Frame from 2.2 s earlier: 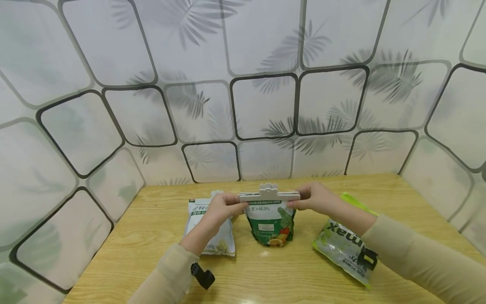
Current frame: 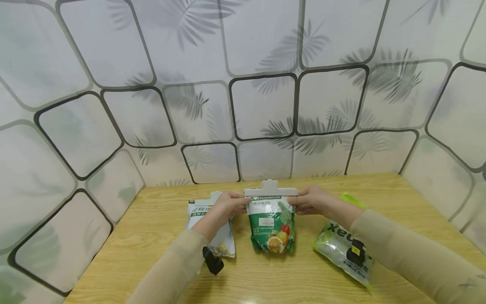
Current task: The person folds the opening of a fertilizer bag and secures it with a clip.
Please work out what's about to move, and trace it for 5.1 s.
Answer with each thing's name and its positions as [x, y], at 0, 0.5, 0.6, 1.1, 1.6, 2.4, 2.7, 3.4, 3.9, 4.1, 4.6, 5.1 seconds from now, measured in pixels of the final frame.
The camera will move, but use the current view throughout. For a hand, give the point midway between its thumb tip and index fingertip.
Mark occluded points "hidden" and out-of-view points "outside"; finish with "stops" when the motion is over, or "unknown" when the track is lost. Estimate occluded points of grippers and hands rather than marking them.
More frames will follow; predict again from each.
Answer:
left hand: [250, 199] [251, 202] [251, 203] [252, 208] [252, 211] [251, 210] [249, 208] [249, 203] [262, 204] [269, 204] [283, 209] [294, 213]
right hand: [288, 202] [288, 204] [288, 205] [288, 209] [289, 214] [290, 214] [293, 213] [300, 209] [307, 206] [309, 207] [320, 211] [336, 215]

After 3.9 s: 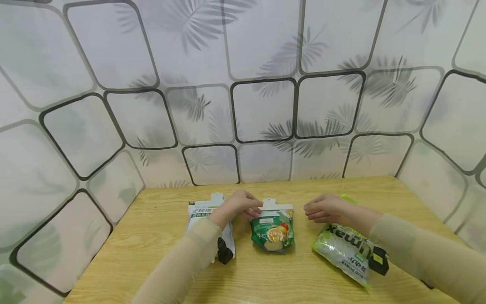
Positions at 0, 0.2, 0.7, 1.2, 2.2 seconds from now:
left hand: [262, 205] [269, 205] [282, 210] [294, 214] [319, 222]
right hand: [306, 207] [308, 208] [319, 212] [335, 216] unknown

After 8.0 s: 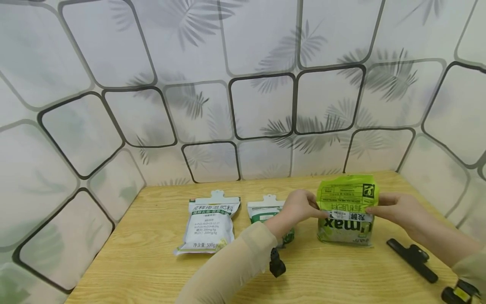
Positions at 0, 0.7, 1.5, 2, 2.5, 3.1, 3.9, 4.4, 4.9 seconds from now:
left hand: [325, 212] [325, 215] [325, 214] [323, 209] [326, 203] [327, 200] [327, 198] [317, 198] [317, 197]
right hand: [370, 201] [367, 203] [363, 205] [363, 204] [363, 201] [374, 189] [373, 187] [372, 188] [368, 188]

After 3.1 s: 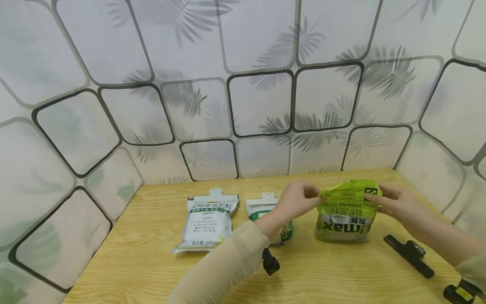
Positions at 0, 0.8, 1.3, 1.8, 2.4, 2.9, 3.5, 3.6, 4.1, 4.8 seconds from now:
left hand: [325, 198] [325, 196] [316, 196] [315, 194] [317, 191] [317, 184] [321, 188] [322, 190] [324, 197] [330, 197]
right hand: [372, 187] [371, 185] [369, 186] [365, 186] [364, 180] [362, 184] [359, 190] [359, 192] [357, 193] [355, 192]

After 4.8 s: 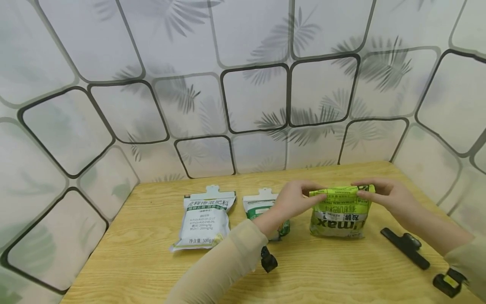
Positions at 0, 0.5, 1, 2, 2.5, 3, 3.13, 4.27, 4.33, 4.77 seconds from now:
right hand: [352, 187] [350, 189] [352, 190] [354, 188] [361, 188] [377, 191] [380, 192] [407, 217] [407, 219] [410, 226]

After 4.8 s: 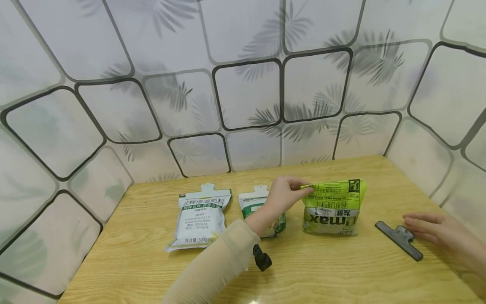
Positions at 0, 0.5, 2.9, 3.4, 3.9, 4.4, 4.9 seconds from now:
black bag clip: [399, 240] [399, 240] hidden [399, 222] [399, 208] [399, 192] [388, 184]

